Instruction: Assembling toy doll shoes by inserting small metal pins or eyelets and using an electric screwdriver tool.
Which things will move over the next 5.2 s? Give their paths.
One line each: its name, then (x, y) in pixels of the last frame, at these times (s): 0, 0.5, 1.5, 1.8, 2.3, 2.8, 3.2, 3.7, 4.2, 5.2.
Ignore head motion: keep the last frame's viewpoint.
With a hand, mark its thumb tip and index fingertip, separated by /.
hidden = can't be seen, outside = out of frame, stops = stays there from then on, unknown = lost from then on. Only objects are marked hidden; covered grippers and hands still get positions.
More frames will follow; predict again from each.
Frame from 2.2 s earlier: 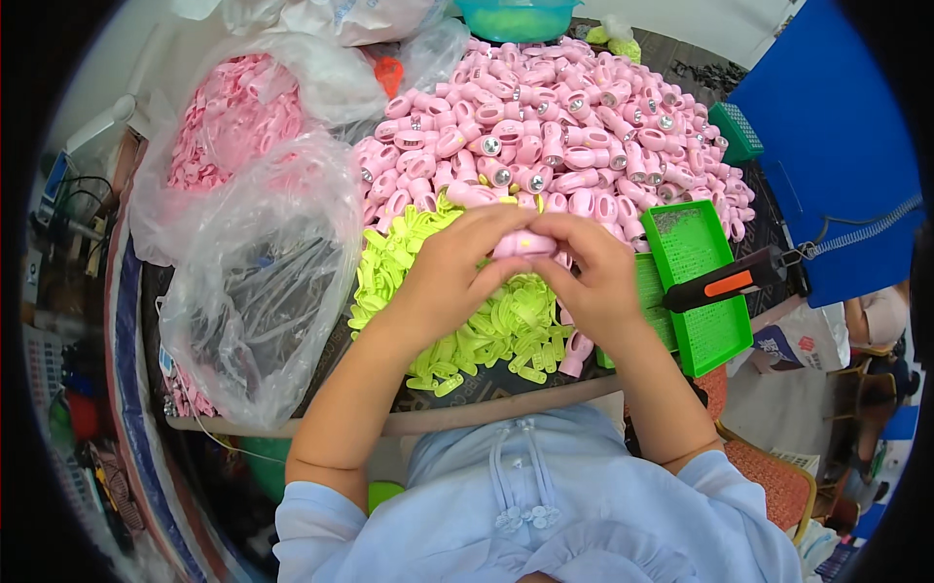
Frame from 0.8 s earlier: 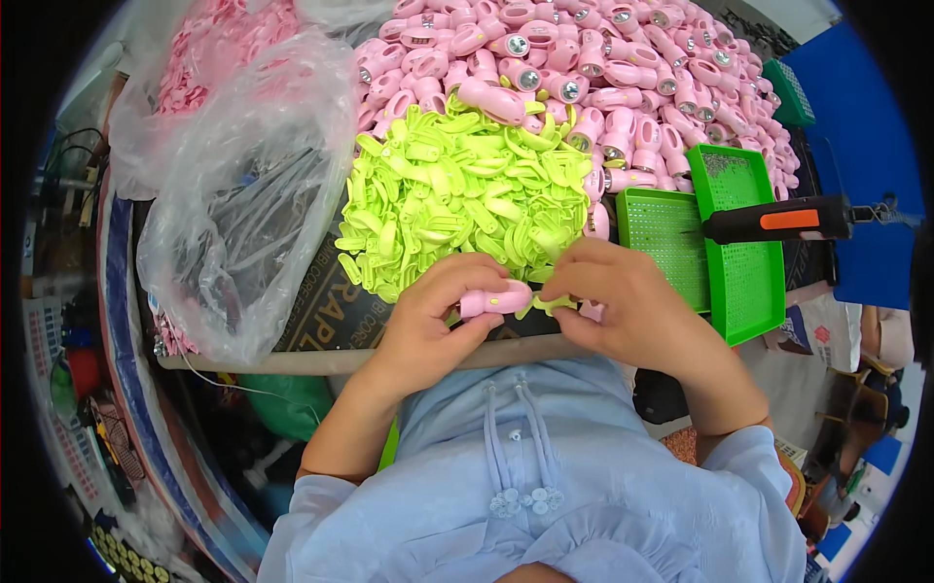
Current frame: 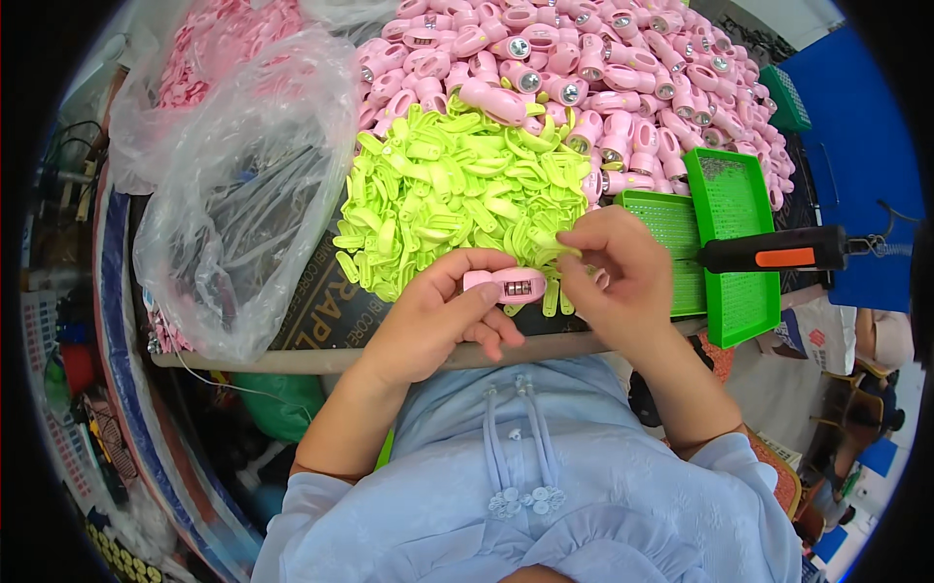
pink plastic toy body: (505, 286) (521, 312) (515, 301) (527, 309) (539, 328) (563, 320) (577, 314) stops
lime green plastic cover: (569, 248) (545, 306) (537, 297) (551, 310) (560, 328) (577, 317) (592, 312) stops
black and orange electric screwdriver: (773, 251) (773, 251) (773, 251) (773, 251) (773, 251) (772, 221) (773, 252) (753, 301) (747, 304) (740, 321)
left hand: (495, 286)/(511, 265) (501, 300)/(518, 285) (514, 318)/(523, 278) (519, 326)/(540, 296) (542, 343)/(557, 329) (556, 334)/(574, 319) (568, 334)/(585, 315) (568, 335)/(585, 308) (570, 332)/(579, 304) (572, 326)/(583, 298)
right hand: (563, 259)/(563, 236) (561, 316)/(540, 298) (548, 318)/(545, 285) (552, 330)/(550, 293) (599, 316)/(591, 291) (773, 260)/(811, 235) (781, 263)/(762, 213) (668, 296)/(714, 279) (666, 291)/(704, 280) (653, 303)/(698, 299)

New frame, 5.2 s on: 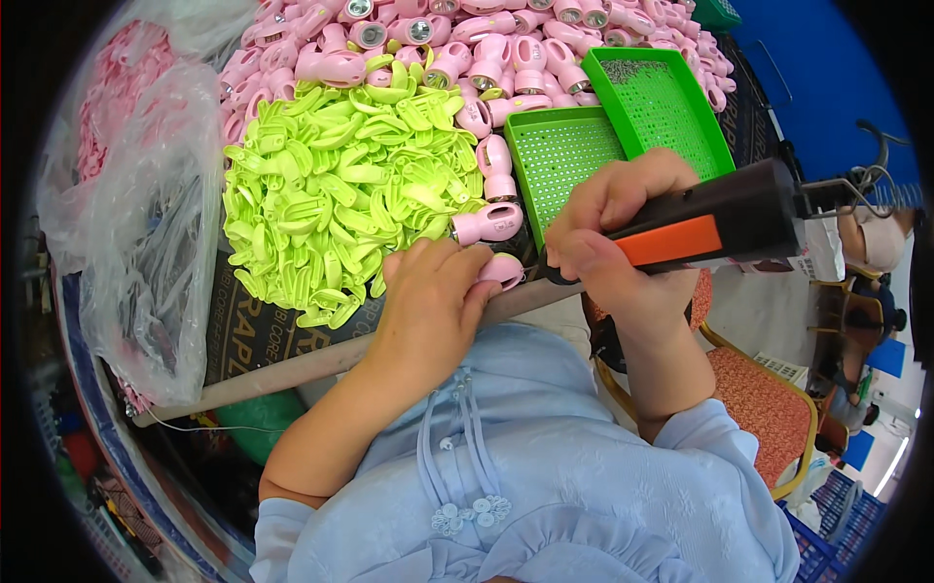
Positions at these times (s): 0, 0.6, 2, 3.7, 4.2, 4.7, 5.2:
pink plastic toy body: (498, 271) (500, 271) (487, 283) (515, 283) (514, 286) (146, 250) (144, 276)
lime green plastic cover: (508, 258) hidden (501, 273) (518, 270) (523, 281) (145, 231) (141, 267)
black and orange electric screwdriver: (679, 229) (689, 266) (801, 206) (577, 302) (715, 230) (687, 266) (679, 178)
left hand: (488, 287)/(492, 252) (492, 290)/(488, 259) (485, 306)/(501, 278) (498, 311)/(510, 297) (493, 313)/(509, 294) (149, 251)/(132, 253) (385, 281)/(390, 235)
right hand: (556, 236)/(616, 214) (555, 263)/(613, 237) (748, 162)/(775, 166) (487, 286)/(546, 254) (651, 200)/(716, 162) (613, 289)/(656, 214) (601, 256)/(651, 125)

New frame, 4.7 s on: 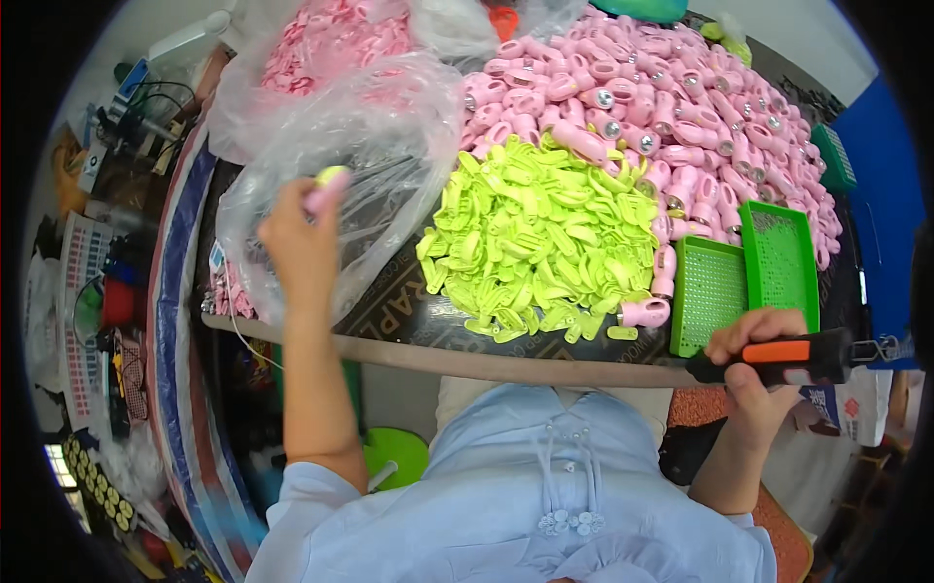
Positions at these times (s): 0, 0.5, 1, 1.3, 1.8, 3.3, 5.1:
pink plastic toy body: (327, 191) (304, 210) stops
lime green plastic cover: (331, 175) (301, 202) stops
black and orange electric screwdriver: (773, 359) (779, 308) (774, 233) (774, 233) (774, 233) (774, 233) (773, 332)
pink plastic toy body: (644, 312) (644, 312) (623, 313) (578, 344) (584, 338) (587, 343) hidden
lime green plastic cover: (622, 332) (622, 332) (622, 332) (618, 333) (610, 334) (601, 344) hidden
left hand: (335, 193)/(315, 185) (552, 319)/(579, 287) (591, 335)/(611, 316) (570, 354)/(574, 327) (563, 351)/(574, 323) (574, 359)/(602, 342) unknown
right hand: (725, 369)/(760, 328) (719, 349)/(771, 268) (678, 332)/(686, 310) (627, 339)/(619, 321) (625, 355)/(616, 345) (721, 300)/(765, 283) (699, 316)/(732, 308)

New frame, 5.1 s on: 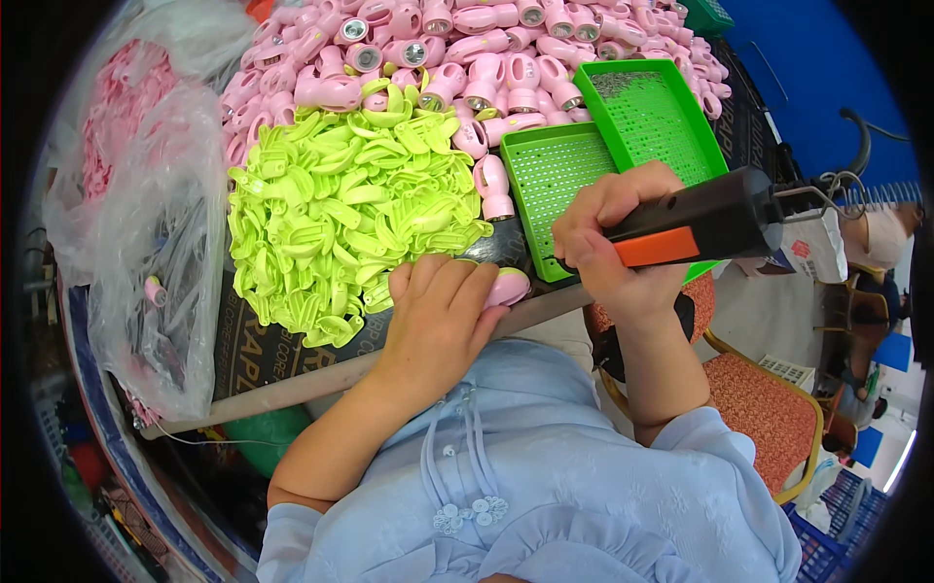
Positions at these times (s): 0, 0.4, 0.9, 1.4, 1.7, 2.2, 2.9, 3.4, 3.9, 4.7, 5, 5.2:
black and orange electric screwdriver: (671, 229) (720, 237) (673, 245) (672, 283) (816, 257) (783, 202) (822, 247) (784, 199) (785, 198) (702, 274) (649, 297) (637, 295)
lime green plastic cover: hidden (511, 274) (506, 273) (505, 278) (505, 282) (514, 281) (512, 290) (506, 293) (505, 292) (515, 295) stops
right hand: (554, 237)/(599, 213) (619, 262)/(681, 200) (561, 276)/(618, 225) (554, 289)/(607, 249) (790, 260)/(796, 207) (731, 161)/(755, 167) (803, 199)/(821, 196) (732, 158)/(755, 166) (736, 160)/(758, 164) (655, 309)/(669, 234) (499, 329)/(574, 264) (491, 320)/(562, 264)

